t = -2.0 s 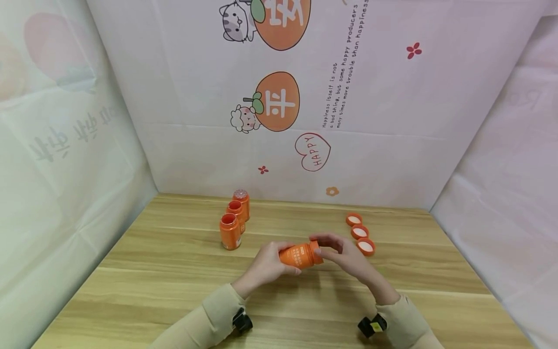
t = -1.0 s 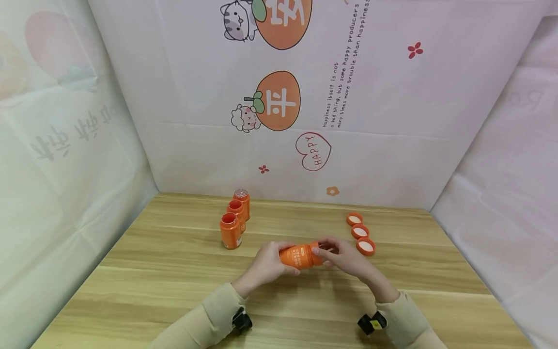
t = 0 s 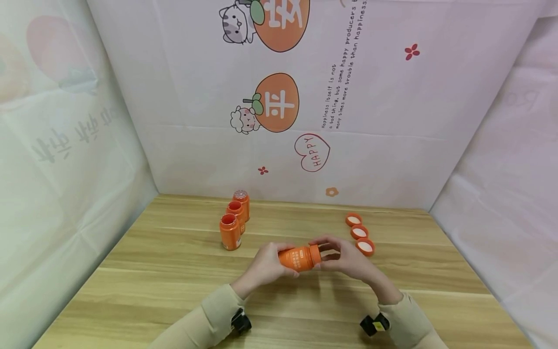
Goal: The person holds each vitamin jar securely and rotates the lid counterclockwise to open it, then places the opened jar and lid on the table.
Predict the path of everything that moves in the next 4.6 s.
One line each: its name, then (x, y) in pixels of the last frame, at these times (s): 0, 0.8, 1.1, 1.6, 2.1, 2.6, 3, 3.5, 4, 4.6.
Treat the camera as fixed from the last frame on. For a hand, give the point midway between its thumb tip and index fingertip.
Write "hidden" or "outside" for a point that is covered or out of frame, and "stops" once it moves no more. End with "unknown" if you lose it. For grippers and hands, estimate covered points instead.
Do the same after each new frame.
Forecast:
orange vitamin jar: (295, 259) (295, 259) (293, 256) (286, 253) (275, 252) (266, 252) (259, 251) (252, 251) (243, 251) (233, 252)
orange lid with white liner: (316, 255) (317, 254) (320, 252) (324, 252) (330, 253) (340, 256) (345, 259) (350, 259) (357, 260) (367, 262)
left hand: (304, 262) (303, 262) (300, 260) (294, 257) (284, 254) (275, 253) (268, 251) (260, 249) (251, 250) (241, 251)
right hand: (318, 254) (320, 254) (321, 252) (327, 251) (334, 251) (340, 253) (346, 257) (352, 259) (359, 259) (369, 263)

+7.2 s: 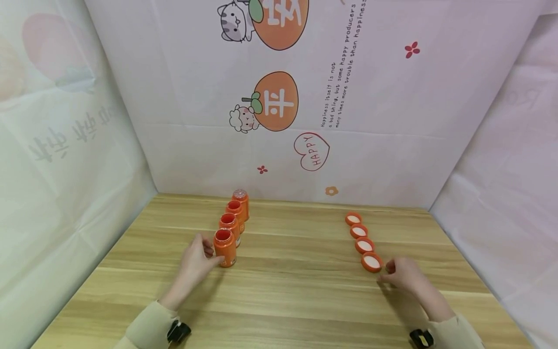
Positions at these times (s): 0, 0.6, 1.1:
left hand: (223, 252) (238, 268) (254, 269)
right hand: (388, 275) (379, 282) (358, 272)

